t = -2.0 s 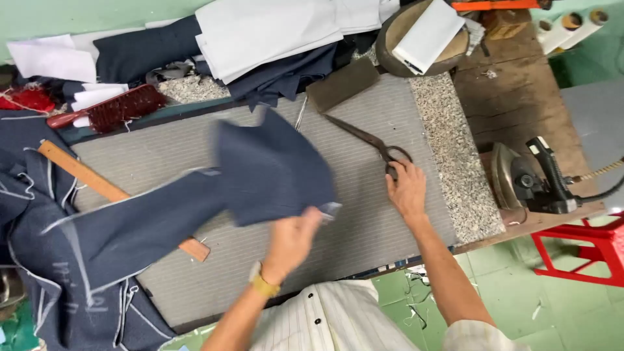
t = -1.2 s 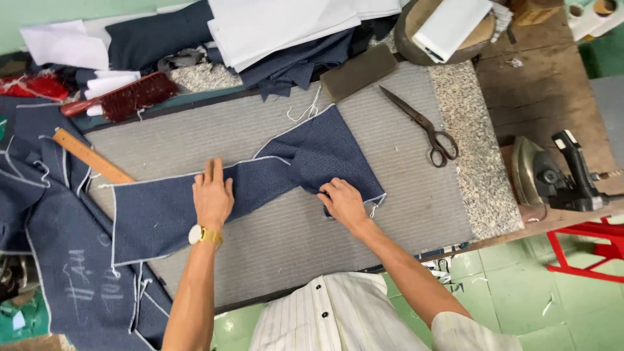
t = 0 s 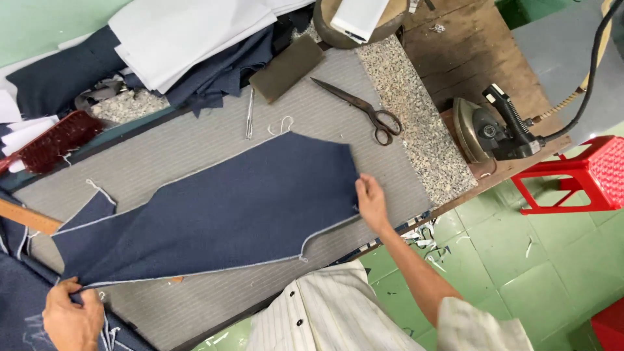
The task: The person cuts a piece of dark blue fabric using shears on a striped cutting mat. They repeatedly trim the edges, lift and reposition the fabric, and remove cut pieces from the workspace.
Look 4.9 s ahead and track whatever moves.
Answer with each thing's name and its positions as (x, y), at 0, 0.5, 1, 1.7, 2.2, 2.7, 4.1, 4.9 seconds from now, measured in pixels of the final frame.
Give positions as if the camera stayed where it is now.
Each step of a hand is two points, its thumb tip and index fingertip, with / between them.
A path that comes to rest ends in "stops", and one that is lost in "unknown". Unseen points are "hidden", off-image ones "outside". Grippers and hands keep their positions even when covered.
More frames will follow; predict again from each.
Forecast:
large dark metal tailor's shears: (364, 106) (364, 106) (366, 105) (366, 144) (347, 166) (347, 152) (339, 262) (329, 228)
left hand: (82, 291)/(75, 285) (180, 231)/(162, 219) (256, 219)/(240, 203) (257, 218)/(241, 203) (257, 219)/(241, 203) (257, 219)/(240, 203) (299, 278)/(297, 281) (79, 298)/(107, 306)
right hand: (359, 180)/(357, 176) (308, 176)/(310, 155) (358, 130)/(357, 116) (384, 169)/(382, 155) (365, 180)/(366, 170) (353, 177)/(360, 165) (373, 251)/(359, 236) (372, 238)/(352, 229)

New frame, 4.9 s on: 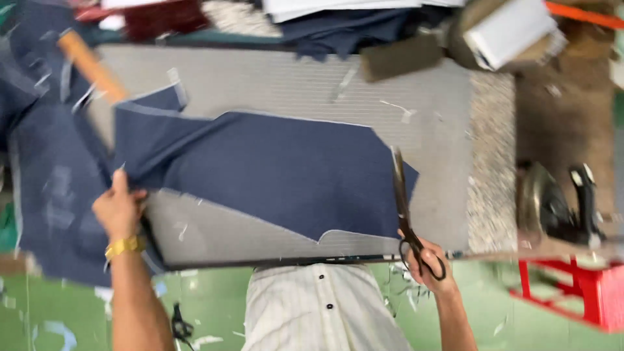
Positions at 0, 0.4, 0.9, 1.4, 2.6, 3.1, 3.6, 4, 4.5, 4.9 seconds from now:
large dark metal tailor's shears: (405, 222) (429, 247) (477, 246) (498, 243) (466, 225) (471, 214) (487, 155) (494, 115) (491, 104) (505, 145)
dark blue trouser panel with white stitched edges: (253, 166) (259, 162) (336, 175) (354, 175) (358, 157) (358, 157) (358, 157) (358, 157) (358, 157) (362, 168)
left hand: (121, 174)/(139, 194) (146, 146)/(132, 137) (398, 217)/(401, 205) (439, 193)/(432, 174) (409, 181)/(411, 167) (408, 179)/(408, 167) (408, 178)/(407, 166) (407, 177)/(407, 165) (407, 176)/(406, 165) (339, 172)/(307, 164)
right hand: (423, 250)/(400, 233) (438, 273)/(419, 252) (488, 269)/(467, 268) (509, 265)/(490, 254) (471, 254)/(464, 245) (476, 241)/(470, 233) (502, 175)/(490, 175) (511, 135)/(504, 124) (509, 124)/(504, 114) (525, 167)/(515, 171)

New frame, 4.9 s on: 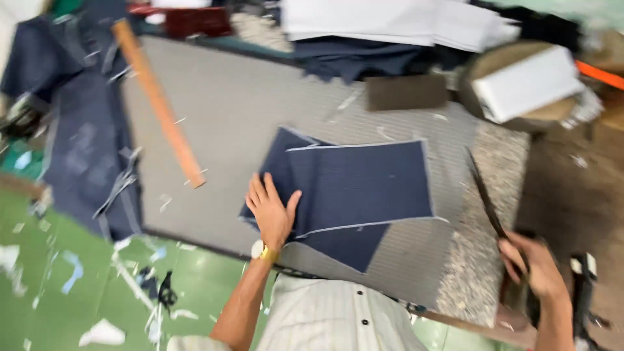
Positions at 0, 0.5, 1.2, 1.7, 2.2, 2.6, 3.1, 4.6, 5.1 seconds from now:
large dark metal tailor's shears: (490, 212) (447, 220) (417, 208) (447, 183) (376, 200) (376, 200) (376, 200) (435, 183) (451, 252)
dark blue trouser panel with white stitched edges: (327, 195) (350, 193) (196, 99) stops
dark blue trouser panel with chalk writing: (78, 141) (78, 141) (78, 141) (75, 130) (78, 111) (210, 197) (235, 118) (263, 170) (263, 170)
left hand: (302, 194)/(273, 178) (296, 182)/(291, 177) (61, 138)/(40, 139) (24, 135)/(28, 140) (135, 168)/(155, 172) (164, 197)/(185, 199) (80, 99)/(90, 78) (314, 239)/(317, 226) (326, 245)/(325, 245)
right hand: (502, 240)/(492, 242) (450, 246)/(445, 233) (401, 226)/(414, 223) (427, 207)/(442, 201) (264, 190)/(275, 135) (241, 205)/(233, 184) (388, 138)/(388, 137) (417, 219)/(428, 203) (427, 285)/(435, 273)

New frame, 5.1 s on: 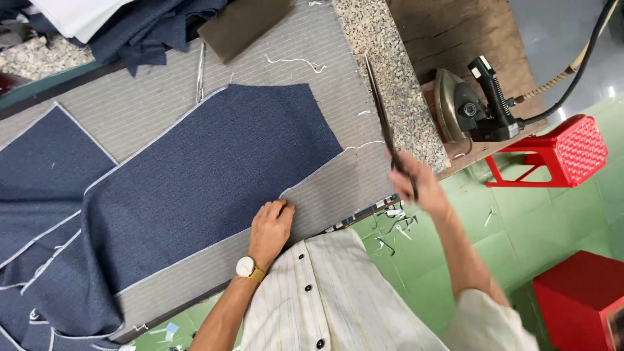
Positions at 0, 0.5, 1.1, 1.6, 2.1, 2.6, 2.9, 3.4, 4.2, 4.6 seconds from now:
large dark metal tailor's shears: (387, 135) (368, 216) (390, 185) (357, 177) (337, 177) (326, 179) (350, 151) (352, 54) (332, 62) (332, 62)
left hand: (292, 210)/(291, 210) (288, 211)/(289, 211) (287, 216)/(288, 215) (294, 226)/(289, 221) (301, 229)/(291, 222) (303, 231)/(292, 221) (310, 231)/(302, 227) (295, 211)/(279, 202) (221, 146)/(206, 128) (221, 148)/(203, 124)
right hand: (389, 175)/(389, 160) (369, 245)/(372, 231) (396, 214)/(388, 202) (391, 182)/(381, 169) (365, 176)/(356, 162) (358, 180)/(347, 168) (380, 155)/(367, 144) (358, 84)/(362, 68) (227, 120)/(214, 96) (220, 117)/(221, 79)

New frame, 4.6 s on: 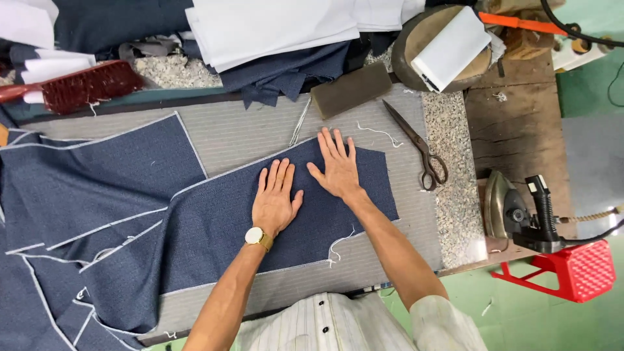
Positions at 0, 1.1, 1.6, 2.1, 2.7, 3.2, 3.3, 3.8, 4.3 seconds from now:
dark blue trouser panel with chalk writing: (234, 219) (293, 214) (357, 210) (319, 219) (287, 233) (241, 136) (234, 171) (240, 215) (233, 244)
left hand: (303, 192)/(293, 167) (196, 250)/(180, 246) (254, 255)/(242, 254) (241, 276)/(241, 278) (249, 259)/(245, 252) (108, 247)/(101, 225) (51, 248)/(46, 220) (121, 298)/(125, 266) (227, 267)/(208, 245)
right hand: (309, 165)/(319, 134) (427, 160)/(433, 154) (516, 149)/(513, 153) (264, 273)/(228, 267) (136, 350)/(115, 350) unknown

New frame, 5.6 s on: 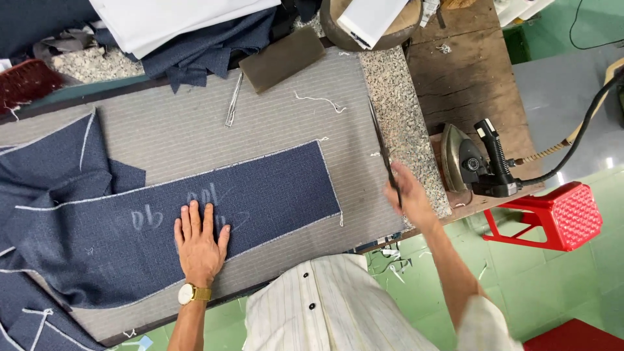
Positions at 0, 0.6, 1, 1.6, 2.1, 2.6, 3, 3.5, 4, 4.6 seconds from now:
large dark metal tailor's shears: (384, 156) (348, 195) (342, 190) (356, 254) (327, 268) (322, 263) (356, 251) (348, 130) (339, 120) (339, 120)
dark blue trouser panel with chalk writing: (161, 229) (161, 229) (161, 229) (161, 229) (161, 229) (161, 229) (161, 229) (161, 229) (161, 229) (217, 222)
left hand: (229, 227)/(210, 206) (228, 228)/(209, 207) (228, 228)/(209, 207) (226, 226)/(208, 204) (224, 225)/(207, 203) (224, 224)/(206, 202) (224, 223)/(206, 202) (222, 228)/(204, 207) (219, 230)/(203, 208) (287, 230)/(274, 207)
right hand: (381, 187)/(389, 171) (353, 226)/(358, 217) (339, 219)/(347, 210) (359, 282)/(349, 282) (318, 301)/(318, 290) (308, 285)/(316, 277) (339, 272)/(346, 264) (354, 158)/(359, 140) (329, 182)/(344, 173) (396, 179)/(400, 181)

